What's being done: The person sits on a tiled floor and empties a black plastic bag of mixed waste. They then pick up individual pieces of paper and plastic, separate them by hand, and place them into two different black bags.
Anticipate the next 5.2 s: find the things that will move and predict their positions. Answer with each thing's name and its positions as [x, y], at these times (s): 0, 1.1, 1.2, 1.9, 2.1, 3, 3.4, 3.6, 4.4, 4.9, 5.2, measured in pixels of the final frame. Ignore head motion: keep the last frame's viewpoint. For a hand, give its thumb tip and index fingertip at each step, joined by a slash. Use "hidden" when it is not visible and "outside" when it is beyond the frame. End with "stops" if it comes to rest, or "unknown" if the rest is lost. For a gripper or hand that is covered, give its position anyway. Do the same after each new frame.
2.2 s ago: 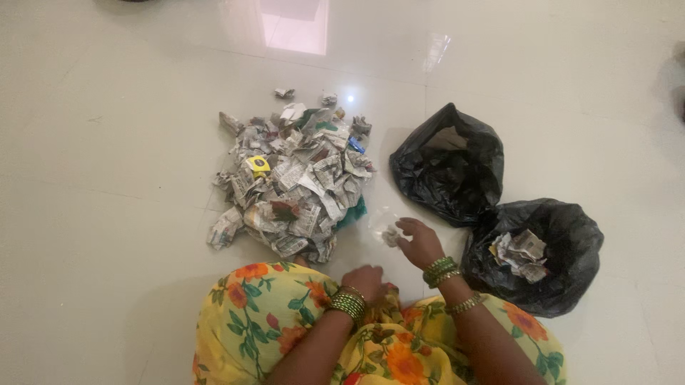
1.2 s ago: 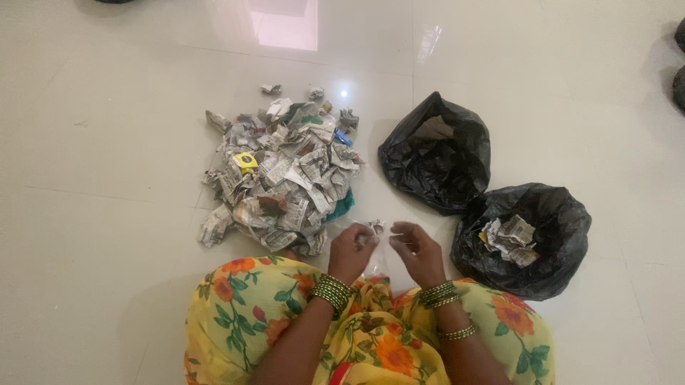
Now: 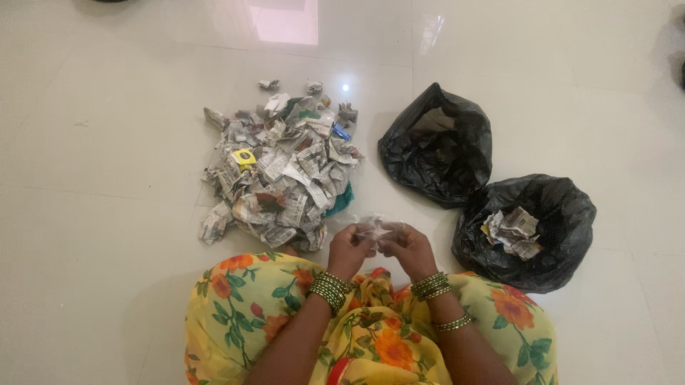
right hand: [383, 243]/[382, 227] [384, 242]/[382, 231] [383, 242]/[382, 230] [386, 234]/[382, 224] [388, 233]/[383, 223] [380, 238]/[379, 227] [380, 239]/[379, 229] [379, 241]/[380, 228] [389, 234]/[390, 225] [381, 239]/[382, 225] [370, 257]/[376, 221]

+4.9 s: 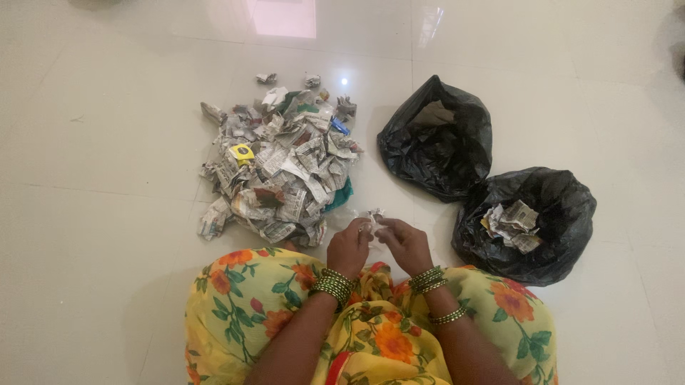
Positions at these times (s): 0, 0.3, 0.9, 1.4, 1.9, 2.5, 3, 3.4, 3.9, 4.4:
right hand: [379, 234]/[380, 220] [368, 252]/[374, 217] [383, 236]/[382, 226] [384, 234]/[387, 228] [384, 236]/[387, 231] [380, 239]/[383, 236] [384, 235]/[385, 231] [385, 232]/[387, 227] [385, 232]/[387, 225] [384, 230]/[385, 221]

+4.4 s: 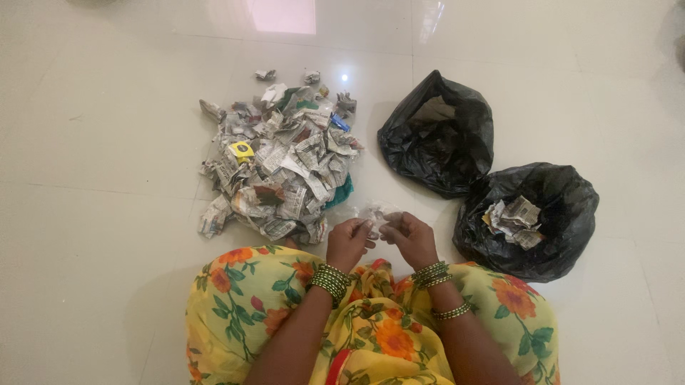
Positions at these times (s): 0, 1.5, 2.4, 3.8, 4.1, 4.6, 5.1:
clear plastic pouch: [379, 219] [376, 217] [377, 218] [407, 195] [421, 149] [428, 137] [428, 137]
small crumpled newspaper scrap: [377, 214] [377, 214] [377, 214] [377, 214] [377, 214] [377, 214] [364, 230]
left hand: [370, 222]/[374, 225] [367, 221]/[369, 225] [369, 221]/[369, 222] [378, 265]/[366, 253] stops
right hand: [385, 228]/[386, 219] [388, 226]/[390, 220] [387, 226]/[386, 221] [417, 197]/[423, 191] [432, 168]/[441, 161] [387, 205]/[390, 194] [365, 231]/[367, 229]

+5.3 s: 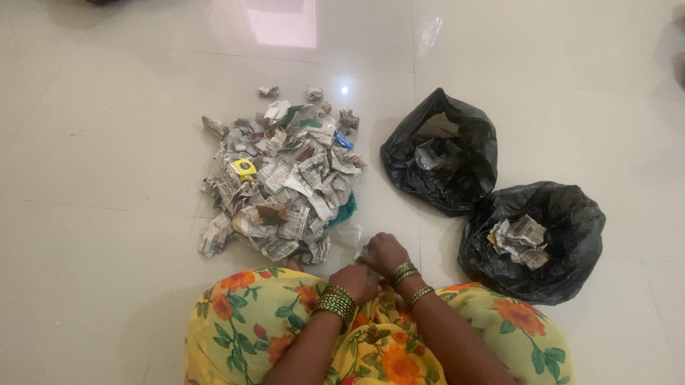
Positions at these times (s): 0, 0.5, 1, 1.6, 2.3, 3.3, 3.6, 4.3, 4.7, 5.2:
small crumpled newspaper scrap: [363, 253] [409, 225] [515, 228] [532, 244] stops
clear plastic pouch: [347, 234] [347, 234] [347, 234] [347, 234] [386, 248] [382, 250] [379, 247] [382, 243] [382, 245] [375, 241]
left hand: [378, 290]/[368, 281] [375, 287]/[366, 272] [377, 290]/[365, 283] [374, 289]/[357, 288] [382, 260]/[382, 252] [382, 255]/[381, 255] [380, 253]/[379, 249] [380, 252]/[379, 258] [381, 254]/[379, 259] [376, 247]/[373, 252]
right hand: [363, 256]/[372, 253] [416, 221]/[411, 221] [494, 227]/[503, 209] [356, 248]/[353, 239] [394, 258]/[403, 237] [391, 255]/[389, 257] [391, 256]/[389, 253] [392, 253]/[389, 253] [390, 255]/[386, 255] [396, 247]/[387, 251]

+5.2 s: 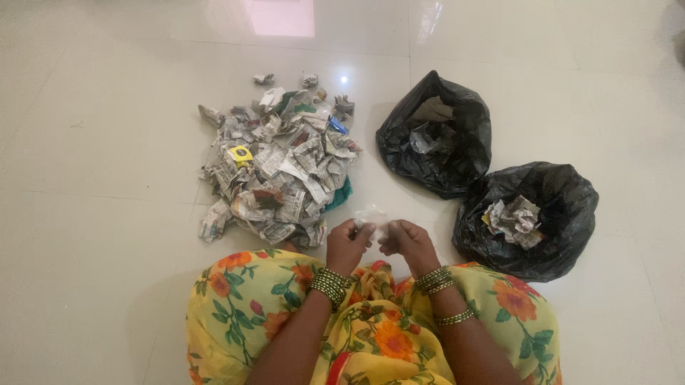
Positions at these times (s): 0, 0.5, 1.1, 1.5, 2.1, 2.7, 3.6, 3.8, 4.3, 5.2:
clear plastic pouch: [371, 220] [368, 217] [407, 243] [373, 229] [380, 210] [380, 211] [384, 211] [387, 208] [388, 209] [380, 209]
left hand: [372, 226]/[370, 232] [372, 224]/[368, 231] [403, 251]/[386, 246] [377, 232]/[364, 232] [378, 217]/[377, 218] [379, 220]/[376, 222] [379, 222]/[376, 223] [378, 220]/[375, 221] [380, 220]/[376, 220] [382, 218]/[383, 209]
right hand: [392, 227]/[384, 232] [362, 277]/[359, 249] [355, 239]/[344, 230] [362, 282]/[360, 258] [394, 224]/[392, 215] [388, 224]/[386, 223] [389, 229]/[387, 226] [391, 226]/[389, 223] [393, 227]/[389, 227] [377, 235]/[382, 217]

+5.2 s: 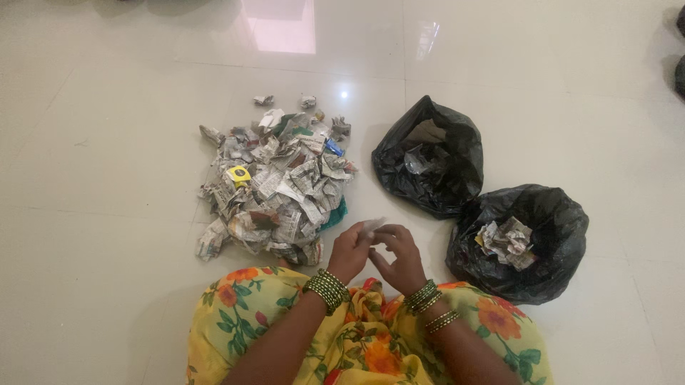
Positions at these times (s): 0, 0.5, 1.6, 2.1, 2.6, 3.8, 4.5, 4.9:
clear plastic pouch: [371, 228] [377, 230] [372, 226] [425, 166] stops
teal plastic wrapper: [337, 214] [337, 214] [337, 214] [337, 214] [337, 214] [378, 245] [364, 253] [363, 247]
left hand: [374, 235]/[376, 226] [373, 231]/[382, 227] [373, 239]/[361, 230] [369, 279]/[362, 260] [371, 280]/[364, 264] [377, 241]/[371, 235] [367, 225]/[359, 226] [368, 224]/[360, 224]
right hand: [369, 252]/[373, 234] [382, 238]/[383, 233] [384, 233]/[388, 227] [431, 182]/[428, 183] [361, 217]/[362, 208] [390, 232]/[390, 225] [382, 236]/[379, 231] [384, 231]/[384, 222]

